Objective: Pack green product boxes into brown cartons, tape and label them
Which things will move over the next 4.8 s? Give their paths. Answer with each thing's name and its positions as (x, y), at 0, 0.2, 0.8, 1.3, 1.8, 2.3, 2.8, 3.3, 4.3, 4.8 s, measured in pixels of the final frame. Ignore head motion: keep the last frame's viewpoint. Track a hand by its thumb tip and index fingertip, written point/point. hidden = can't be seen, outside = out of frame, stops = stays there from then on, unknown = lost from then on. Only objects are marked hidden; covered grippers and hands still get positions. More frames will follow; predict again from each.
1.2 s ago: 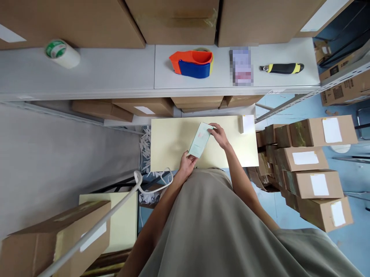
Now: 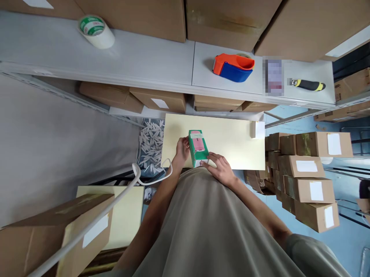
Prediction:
green product box: (198, 148) (200, 144) (207, 139) (201, 145) (213, 140) (207, 141) (195, 144) (177, 142) (173, 133) (173, 133)
left hand: (186, 136)/(186, 137) (187, 140)/(188, 139) (206, 151)/(199, 140) (203, 128)/(195, 123) (210, 147)/(212, 149) (208, 155)/(199, 141) (187, 150)/(190, 150) (172, 150)/(171, 152) (148, 186)/(149, 186) outside
right hand: (208, 166)/(198, 163) (210, 155)/(204, 146) (215, 124)/(212, 129) (209, 147)/(206, 158) (220, 123)/(214, 127) (214, 129)/(213, 127) (204, 130)/(203, 130) (176, 130)/(178, 127) (159, 180)/(158, 175) (134, 253)/(139, 242)

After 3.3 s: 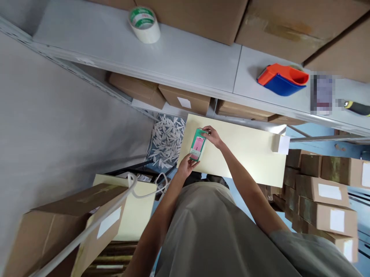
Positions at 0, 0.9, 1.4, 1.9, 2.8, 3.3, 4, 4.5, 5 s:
green product box: (198, 145) (194, 135) stops
brown cardboard carton: hidden outside outside outside outside (132, 243) (235, 133) (245, 143) (244, 146)
left hand: (192, 153)/(191, 154) (168, 188)/(168, 187) outside outside outside unknown
right hand: (201, 134)/(203, 130) (179, 182)/(177, 176) (150, 255)/(153, 243) outside outside (160, 241)/(166, 218) (259, 157)/(258, 155) (272, 147)/(269, 148) (270, 147)/(268, 149)

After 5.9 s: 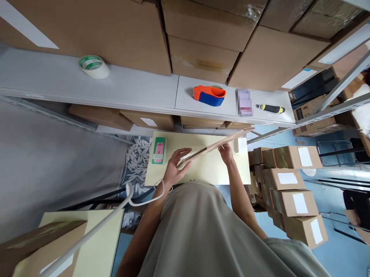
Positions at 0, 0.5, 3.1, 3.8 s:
brown cardboard carton: (211, 148) (206, 146) (201, 158) (201, 157)
left hand: (189, 162)/(184, 152) (187, 163)/(196, 152) (186, 159)/(181, 149) (186, 160)/(179, 144)
right hand: (222, 142)/(224, 144) (214, 142)/(213, 137) (220, 159)/(223, 149) (222, 161)/(227, 146)

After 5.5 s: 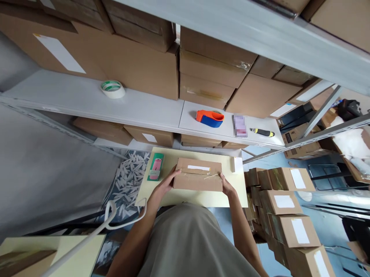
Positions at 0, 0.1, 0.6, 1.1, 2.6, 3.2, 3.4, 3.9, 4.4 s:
orange and blue tape dispenser: (210, 119) (210, 119) (210, 119) (210, 119) (209, 185) (214, 188) (220, 183) (213, 172) (208, 174)
right hand: (219, 171)/(211, 172) (219, 171)/(211, 172) (220, 149)/(222, 142) (213, 126)/(214, 119) (214, 195)/(214, 186) (215, 194)/(222, 190) (220, 188)/(230, 186) (207, 175)/(219, 176) (202, 176)/(213, 177)

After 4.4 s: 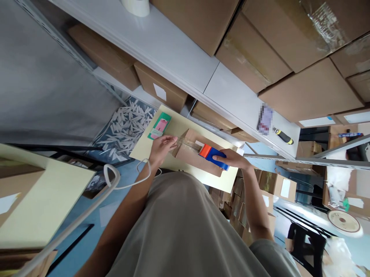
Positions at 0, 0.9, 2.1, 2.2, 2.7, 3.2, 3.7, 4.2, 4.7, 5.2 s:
orange and blue tape dispenser: (214, 156) (213, 158) (240, 170) (238, 169) (229, 163) (246, 117) (236, 102) (241, 104) stops
left hand: (180, 137)/(174, 140) (199, 146)/(204, 138) (199, 145)/(202, 136) (199, 145)/(202, 136) (198, 145)/(201, 137) (239, 134)/(247, 119) (217, 132)/(218, 118) (193, 150)/(183, 148) (187, 145)/(185, 146) (175, 155)/(178, 153)
right hand: (210, 157)/(218, 162) (210, 158)/(219, 163) (235, 172)/(242, 175) (232, 172)/(239, 175) (231, 166)/(234, 167) (242, 122)/(250, 120) (240, 111)/(249, 102) (217, 159)/(223, 157) (230, 163)/(226, 157) (214, 169)/(209, 169)

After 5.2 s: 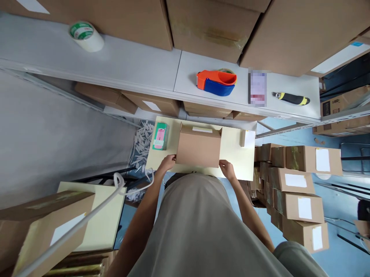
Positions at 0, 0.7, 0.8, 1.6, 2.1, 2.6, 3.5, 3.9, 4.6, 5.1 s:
brown cardboard carton: (199, 146) (203, 144) (203, 148) (201, 149) (201, 150) (203, 152) (102, 238) outside outside outside
left hand: (178, 157)/(181, 154) (172, 142)/(177, 144) (175, 145)/(177, 147) (189, 167)/(188, 160) (192, 163)/(182, 144) (176, 151)/(166, 147) (89, 264)/(89, 260) outside outside outside
right hand: (220, 160)/(217, 161) (235, 151)/(225, 152) (234, 152)/(223, 155) (217, 140)/(216, 130) (217, 143)/(216, 132) (224, 154)/(224, 155) (128, 205)/(140, 206) (69, 235)/(83, 233) (33, 246)/(48, 233) (50, 223)/(55, 220)

